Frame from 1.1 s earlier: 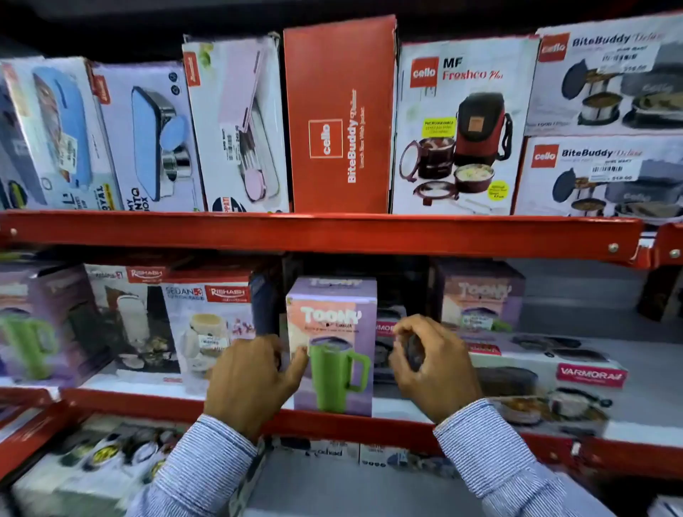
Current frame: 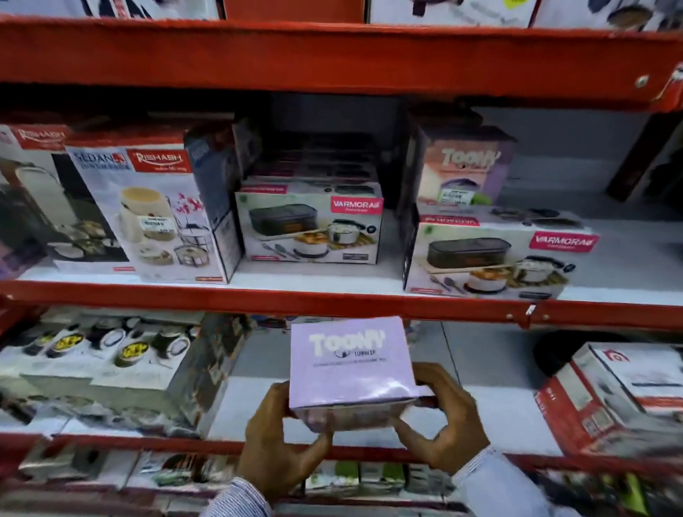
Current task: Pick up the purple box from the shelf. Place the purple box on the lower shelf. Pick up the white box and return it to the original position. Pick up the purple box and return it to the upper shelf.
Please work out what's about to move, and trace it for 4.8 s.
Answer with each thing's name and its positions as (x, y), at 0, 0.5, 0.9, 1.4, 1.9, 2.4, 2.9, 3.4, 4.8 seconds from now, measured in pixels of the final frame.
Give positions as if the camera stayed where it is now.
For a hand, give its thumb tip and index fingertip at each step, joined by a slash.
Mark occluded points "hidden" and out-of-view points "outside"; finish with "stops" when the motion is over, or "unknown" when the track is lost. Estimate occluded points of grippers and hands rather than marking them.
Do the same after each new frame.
purple Toony tumbler box: (352, 376) (357, 387) (359, 382) (359, 382) (359, 382) (359, 382) (359, 382) (359, 385) (471, 222)
white Varmora lunch box carton: (496, 254) (496, 254) (496, 254) (494, 246) (331, 229) (296, 244) stops
left hand: (329, 417)/(314, 384) (330, 418)/(324, 382) (351, 314)/(354, 299) (428, 266)/(407, 234) (272, 254)/(236, 224) (242, 271)/(206, 242) (235, 296)/(205, 270) (336, 408)/(328, 378) (446, 239)/(449, 211)
right hand: (389, 409)/(394, 363) (387, 414)/(388, 379) (493, 323)/(502, 305) (536, 269)/(561, 249) (406, 262)/(418, 233) (364, 274)/(374, 244) (407, 301)/(405, 273) (389, 414)/(381, 380) (507, 228)/(517, 200)

